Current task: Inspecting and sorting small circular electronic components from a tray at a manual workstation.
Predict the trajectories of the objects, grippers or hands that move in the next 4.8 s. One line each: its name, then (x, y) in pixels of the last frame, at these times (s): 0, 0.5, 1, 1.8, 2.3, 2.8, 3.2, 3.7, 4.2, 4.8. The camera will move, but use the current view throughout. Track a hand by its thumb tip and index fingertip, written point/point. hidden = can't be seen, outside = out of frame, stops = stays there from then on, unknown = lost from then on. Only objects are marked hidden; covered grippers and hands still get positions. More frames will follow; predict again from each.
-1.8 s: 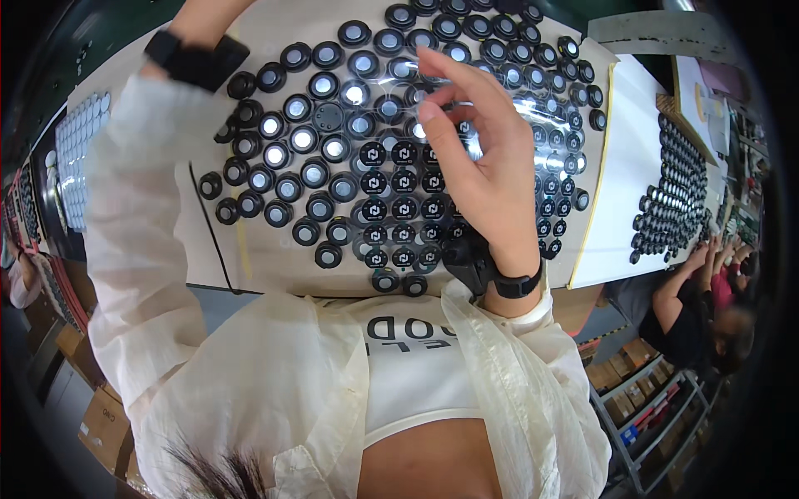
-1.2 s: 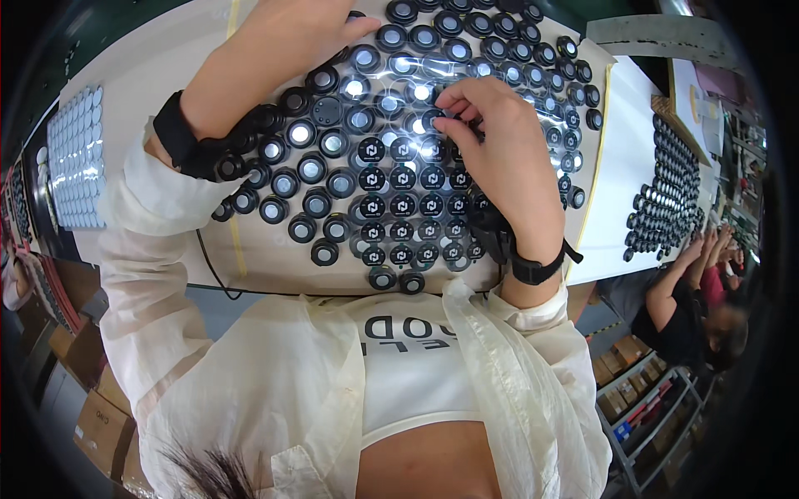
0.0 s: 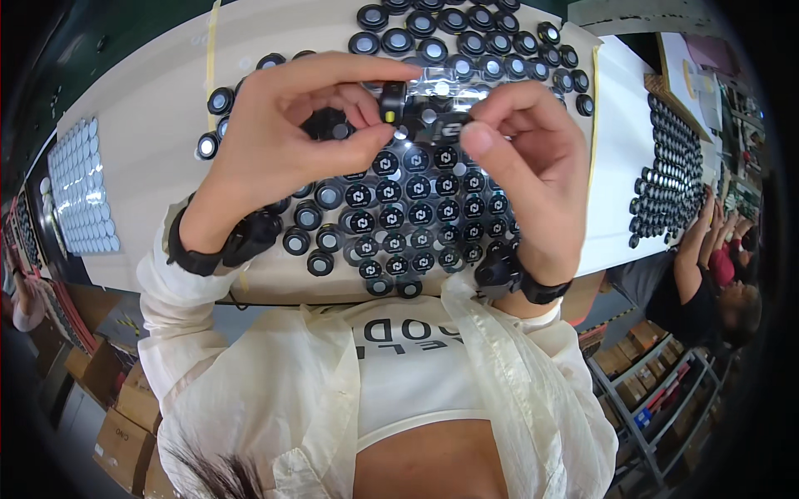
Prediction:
round black component: (393, 102) (395, 108) (401, 106) (407, 94) (414, 76) (434, 107) (425, 103) hidden hidden hidden
round black component: (305, 56) (305, 56) (305, 56) (305, 56) (305, 56) (305, 56) (305, 56) (305, 56) (305, 56) (412, 124)
round black logo sticker: (449, 127) (415, 110) (416, 107) (408, 95) (405, 79) (430, 113) (424, 109) hidden hidden hidden
left hand: (374, 143)/(400, 84) (390, 145)/(384, 70) (390, 145)/(385, 77) (392, 128)/(386, 65) (391, 104)/(386, 33) (403, 144)/(429, 60) (400, 133)/(428, 66) outside (253, 97)/(273, 51) (396, 125)/(417, 97)
right hand: (461, 136)/(473, 111) (432, 122)/(428, 88) (427, 118)/(430, 88) (412, 107)/(423, 90) (424, 104)/(428, 76) (438, 137)/(448, 84) (431, 133)/(440, 87) (428, 136)/(424, 113) (459, 141)/(453, 111) (458, 127)/(459, 115)

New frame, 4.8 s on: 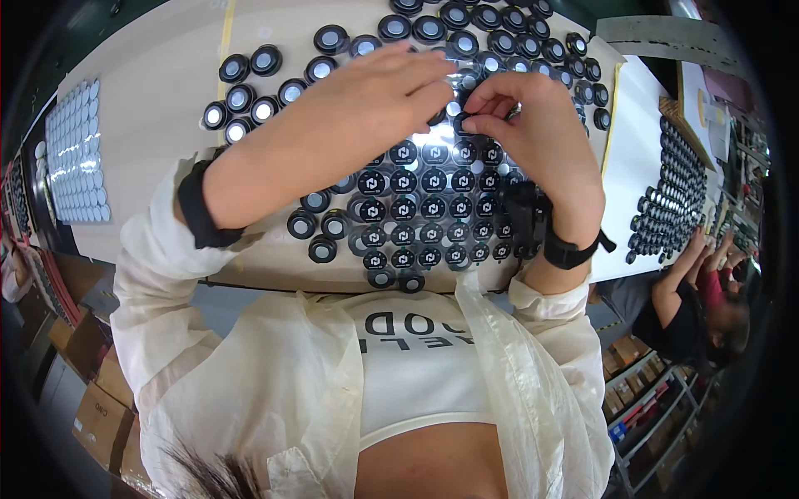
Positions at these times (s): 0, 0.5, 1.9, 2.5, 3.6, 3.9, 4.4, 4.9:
round black component: (436, 114) hidden (445, 101) (440, 73) hidden hidden hidden hidden
round black component: hidden hidden hidden hidden (421, 41) (413, 126) (414, 99) (421, 104)
round black logo sticker: (466, 124) (467, 151) (445, 105) (431, 75) hidden hidden hidden hidden
round black logo sticker: hidden hidden (436, 154) (436, 154) (431, 155) (431, 157) (476, 132) (448, 108)
left hand: (414, 114)/(439, 88) (413, 118)/(444, 87) (413, 131)/(428, 68) (416, 99)/(424, 48) (408, 64)/(424, 28) (397, 140)/(427, 115) (394, 141)/(423, 75) (404, 140)/(412, 73)
right hand: (474, 123)/(477, 111) (476, 153)/(485, 143) (452, 119)/(459, 87) (438, 98)/(447, 73) (436, 162)/(443, 141) (438, 156)/(445, 143) (471, 144)/(489, 128) (454, 121)/(452, 86)

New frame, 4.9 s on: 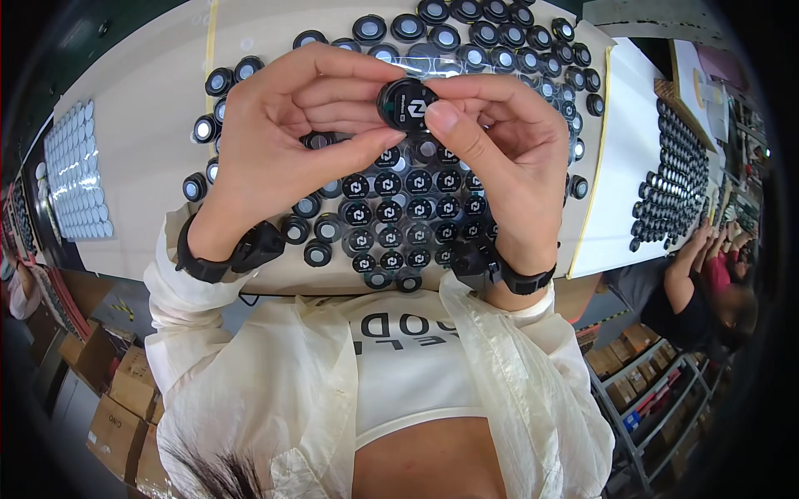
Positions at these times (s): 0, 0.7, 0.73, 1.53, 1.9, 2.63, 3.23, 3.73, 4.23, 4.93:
round black component: hidden hidden hidden hidden hidden (399, 81) (399, 82) (388, 97) (403, 96) (407, 94)
round black logo sticker: hidden hidden hidden hidden hidden (411, 117) (409, 149) (413, 99) stops
clear plastic sticker sheet: (446, 168) (446, 168) (446, 168) (446, 168) (446, 168) (447, 144) (442, 155) (453, 154) stops
left hand: (386, 141)/(390, 73) (388, 134)/(388, 76) (387, 132)/(388, 77) outside outside (393, 98)/(416, 69) (390, 95)/(418, 66) (380, 134)/(394, 52) (377, 128)/(400, 59) (384, 129)/(404, 60)
right hand: (433, 118)/(430, 82) (423, 106)/(426, 87) (422, 104)/(425, 86) (430, 108)/(425, 66) (407, 159)/(403, 134) (425, 113)/(424, 100) (424, 134)/(430, 124) (436, 115)/(439, 89) (433, 106)/(432, 74) (434, 100)/(434, 71)

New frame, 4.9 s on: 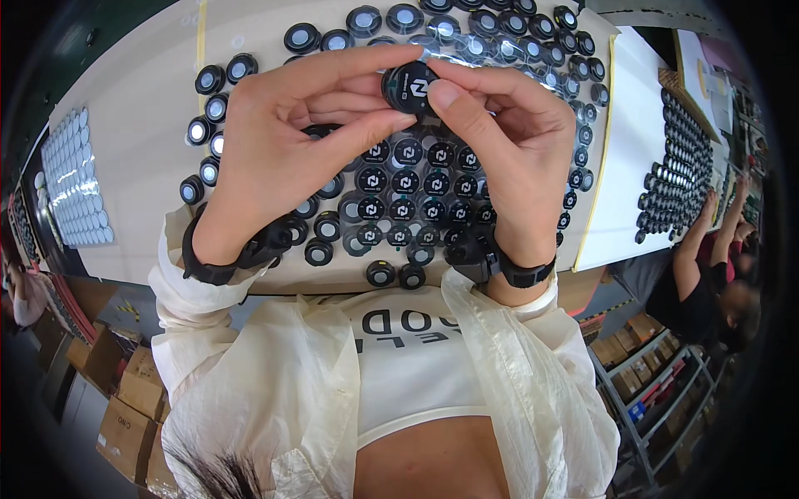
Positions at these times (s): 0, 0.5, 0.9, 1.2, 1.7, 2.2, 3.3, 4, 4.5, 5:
round black component: (301, 37) (301, 37) (301, 37) (301, 37) (301, 37) (301, 37) hidden (346, 66) (376, 93) (383, 96)
round black logo sticker: hidden hidden hidden hidden hidden (381, 117) (378, 119) (401, 121) (404, 94) (397, 96)
left hand: (383, 124)/(402, 52) (389, 120)/(410, 44) (386, 119)/(404, 47) (383, 119)/(400, 50) (382, 106)/(397, 44) outside (327, 91)/(365, 48) (326, 99)/(377, 44) (359, 131)/(383, 54) (359, 127)/(383, 60)
right hand: (434, 94)/(434, 62) (438, 90)/(437, 59) (439, 88)/(438, 56) (434, 92)/(432, 60) (424, 86)/(424, 62) (423, 87)/(433, 16) (389, 118)/(393, 94) (409, 145)/(422, 127) (428, 105)/(433, 74) (413, 102)/(409, 66)

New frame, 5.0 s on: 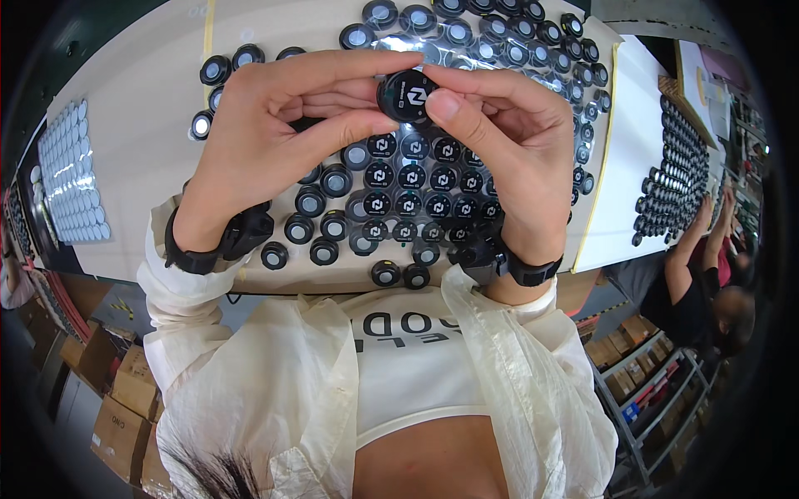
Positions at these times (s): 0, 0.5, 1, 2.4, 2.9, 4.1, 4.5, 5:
round black component: (401, 96) (405, 92) (397, 8) hidden hidden hidden hidden hidden
round black component: (291, 54) (291, 54) hidden (422, 97) hidden (408, 101) (410, 102) (409, 93)
round black logo sticker: (415, 96) (412, 93) (405, 8) hidden hidden hidden hidden hidden
round black logo sticker: hidden hidden hidden (416, 149) (416, 165) (422, 102) (419, 102) (414, 92)
left hand: (373, 125)/(401, 60) (376, 117)/(403, 60) (373, 25)/outside (391, 111)/(424, 82) (389, 113)/(428, 78) (381, 127)/(391, 60) (384, 126)/(392, 57) (388, 123)/(389, 56)
right hand: (431, 103)/(428, 67) (425, 102)/(424, 76) (409, 99)/(413, 27) (424, 150)/(431, 138) (432, 163)/(436, 159) (439, 104)/(446, 87) (432, 100)/(440, 87) (427, 93)/(438, 81)

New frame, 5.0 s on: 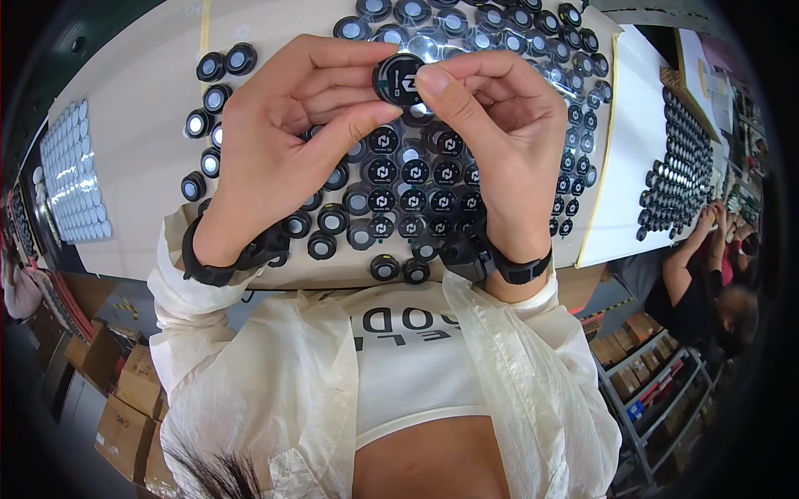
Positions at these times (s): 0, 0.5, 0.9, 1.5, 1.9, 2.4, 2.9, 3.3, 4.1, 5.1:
round black component: (398, 80) (400, 80) (401, 84) (393, 49) hidden hidden hidden hidden hidden hidden
round black component: (240, 59) (240, 59) (240, 59) (240, 59) (240, 59) (241, 67) (370, 95) (375, 91) (381, 101) (385, 67)
round black logo sticker: (406, 81) (409, 82) (407, 85) (400, 49) hidden hidden hidden hidden hidden hidden
round black logo sticker: hidden hidden hidden hidden (385, 139) (385, 139) (383, 137) (389, 144) (412, 105) (397, 67)
left hand: (382, 113)/(381, 47) (381, 111)/(380, 45) (382, 115)/(383, 50) (374, 69)/(387, 19) outside (233, 87)/(266, 53) (356, 98)/(396, 65) (362, 96)/(402, 63) (360, 133)/(380, 61) (366, 89)/(378, 27)
right hand: (418, 81)/(431, 70) (426, 82)/(436, 71) (421, 83)/(432, 73) (414, 74)/(413, 49) (445, 91)/(435, 47) (436, 132)/(431, 109) (395, 144)/(400, 128) (401, 154)/(403, 139) (433, 111)/(427, 73) (406, 99)/(410, 46)

